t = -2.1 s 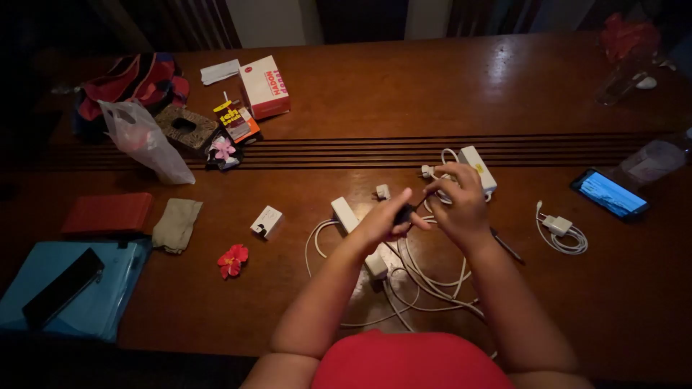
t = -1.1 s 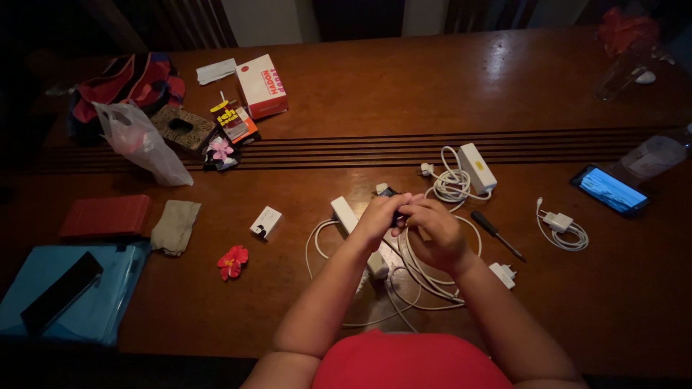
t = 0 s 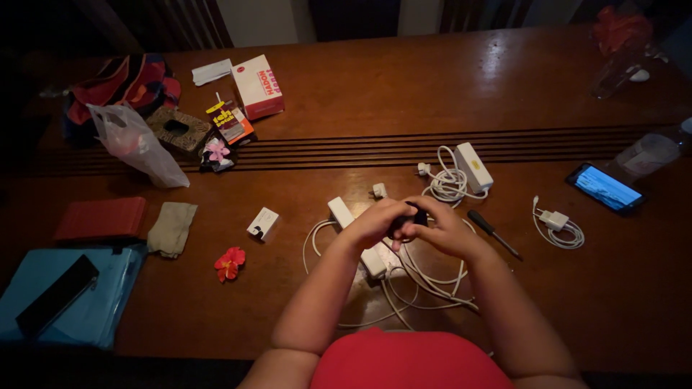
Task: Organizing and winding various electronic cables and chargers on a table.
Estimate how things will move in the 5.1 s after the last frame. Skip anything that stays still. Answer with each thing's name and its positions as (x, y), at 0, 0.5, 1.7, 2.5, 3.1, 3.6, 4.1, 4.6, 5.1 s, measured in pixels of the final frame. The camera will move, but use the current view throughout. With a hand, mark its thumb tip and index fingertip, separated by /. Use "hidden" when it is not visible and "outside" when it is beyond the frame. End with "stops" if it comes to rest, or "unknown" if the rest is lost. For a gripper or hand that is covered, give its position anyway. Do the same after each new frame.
black power adapter with thin black cable: (412, 219) (412, 213) (419, 214) (400, 210) (397, 206) (406, 209) (417, 220) (425, 228) (439, 229)
left hand: (410, 208)/(408, 228) (415, 206)/(410, 222) (423, 208)/(400, 218) (411, 191)/(399, 201) (388, 178)/(392, 203) (415, 204)/(407, 198) (415, 191)/(407, 195) (415, 194)/(415, 185) (423, 200)/(426, 191)
right hand: (407, 230)/(403, 207) (410, 225)/(403, 202) (405, 227)/(412, 214) (429, 199)/(434, 201) (401, 217)/(400, 206) (397, 234)/(404, 186) (399, 236)/(400, 210) (411, 227)/(409, 212) (433, 215)/(425, 199)

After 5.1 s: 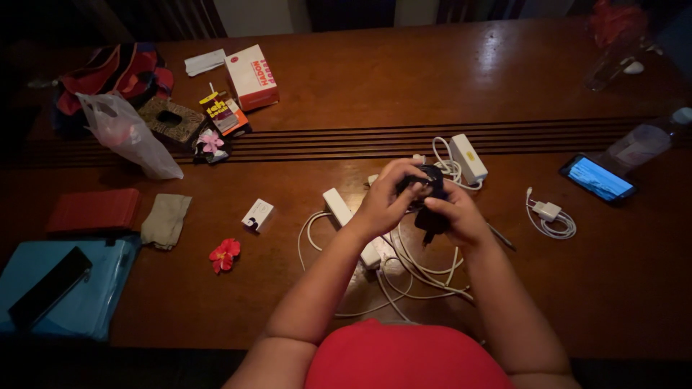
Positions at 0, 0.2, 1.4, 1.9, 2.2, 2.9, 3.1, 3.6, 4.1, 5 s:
black power adapter with thin black cable: (430, 207) (434, 206) (409, 186) (417, 172) (417, 178) (413, 179) (423, 174) stops
left hand: (418, 186)/(421, 176) (415, 182)/(418, 175) (402, 174)/(404, 175) (420, 189)/(423, 176) (413, 189)/(430, 174) (405, 222)/(411, 204) (412, 228)/(399, 217) (398, 192)/(393, 189) (384, 156)/(382, 158) (365, 226)/(364, 209)
right hand: (429, 201)/(421, 186) (431, 198)/(426, 187) (413, 197)/(414, 190) (422, 198)/(422, 181) (434, 193)/(432, 178) (424, 218)/(430, 211) (417, 230)/(423, 222) (413, 219)/(414, 211) (403, 220)/(399, 192) (412, 227)/(405, 215)

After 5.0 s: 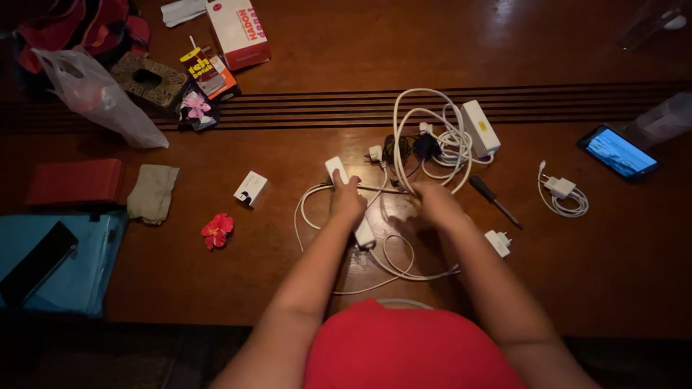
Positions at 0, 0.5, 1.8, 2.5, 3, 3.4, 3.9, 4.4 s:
white power strip with red switch and cord: (349, 202) (361, 166) (374, 147) (367, 145) stops
large white charger with thin white cable: (497, 243) (497, 243) (497, 243) (497, 243) (497, 243) (497, 243) (467, 236) (431, 231)
left hand: (360, 198)/(359, 180) (358, 161)/(353, 156) (373, 178)/(367, 178) (361, 145)/(358, 149) (386, 210)/(392, 188) (393, 236)/(393, 230) (389, 140)/(383, 139) (423, 178)/(417, 176)
right hand: (410, 200)/(403, 187) (397, 205)/(407, 187) (439, 165)/(441, 163) (419, 194)/(436, 163) (410, 203)/(424, 168) (407, 212)/(411, 203) (398, 214)/(406, 199) (434, 157)/(425, 175)

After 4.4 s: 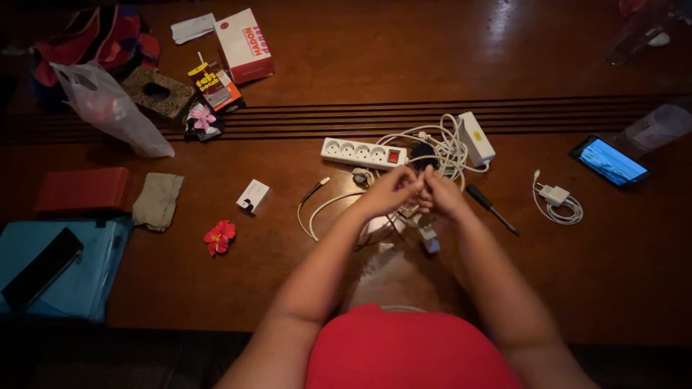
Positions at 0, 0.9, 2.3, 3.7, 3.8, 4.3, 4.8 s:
large white charger with thin white cable: (428, 237) (421, 225) (396, 199) (411, 216) (405, 220) (400, 222) (400, 201)
left hand: (420, 186)/(414, 184) (419, 226)/(420, 218) (411, 178)/(411, 171) (437, 195)/(430, 222) (436, 193)/(441, 213) (417, 189)/(439, 181) (385, 147)/(420, 145)
right hand: (431, 166)/(422, 183) (444, 159)/(434, 163) (424, 182)/(427, 149) (439, 177)/(433, 164) (440, 172)/(437, 161) (425, 184)/(415, 162) (417, 188)/(412, 183)

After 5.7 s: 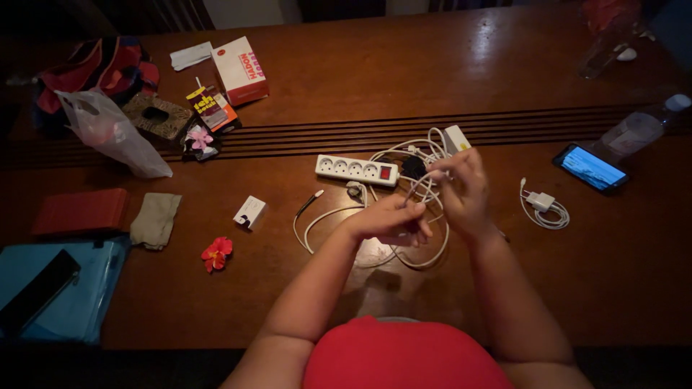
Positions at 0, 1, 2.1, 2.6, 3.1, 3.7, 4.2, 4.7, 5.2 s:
large white charger with thin white cable: (398, 237) (392, 214) (379, 222) (382, 240) (385, 237) (388, 237) (388, 240) (385, 229) (388, 228)
left hand: (419, 206)/(426, 232) (394, 176)/(397, 147) (377, 168)/(401, 171) (394, 178)/(424, 206) (396, 181)/(418, 227) (411, 198)/(418, 222) (393, 183)/(403, 208) (378, 174)/(400, 162) (368, 168)/(383, 165)
right hand: (434, 171)/(433, 167) (404, 220)/(394, 194) (394, 220)/(395, 208) (409, 201)/(409, 192) (412, 195)/(409, 185) (417, 189)/(416, 183) (413, 190)/(400, 189) (396, 210)/(392, 201) (400, 218)/(398, 203)

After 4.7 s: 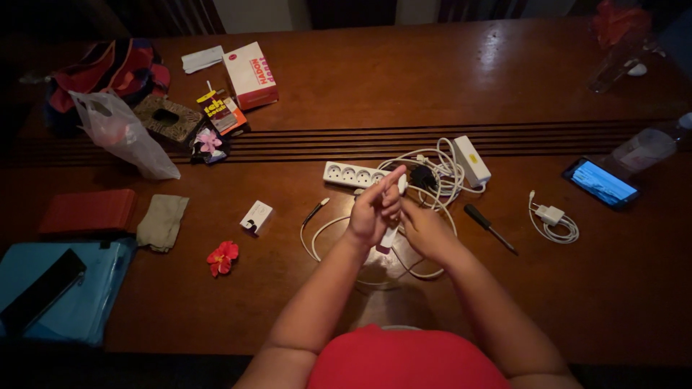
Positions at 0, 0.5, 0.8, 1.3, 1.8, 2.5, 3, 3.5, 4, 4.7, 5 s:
large white charger with thin white cable: (388, 234) (391, 234) (389, 219) (385, 225) (389, 242) (388, 250) (393, 241) (385, 233) (364, 253) (319, 244) (300, 252)
left hand: (382, 180)/(404, 168) (372, 174)/(387, 171) (369, 178)/(363, 161) (376, 177)/(372, 160) (405, 190)/(421, 206) (412, 202)/(413, 226) (395, 187)/(411, 176) (389, 186)/(381, 165) (375, 188)/(364, 171) (312, 200)/(300, 185) (277, 205)/(284, 192)
right hand: (400, 216)/(395, 207) (403, 224)/(402, 209) (400, 230)/(402, 212) (398, 232)/(397, 226) (426, 203)/(437, 169) (418, 202)/(406, 197) (407, 216)/(401, 213) (392, 235)/(391, 217) (384, 235)/(386, 224) (331, 243)/(330, 235) (308, 253)/(312, 247)

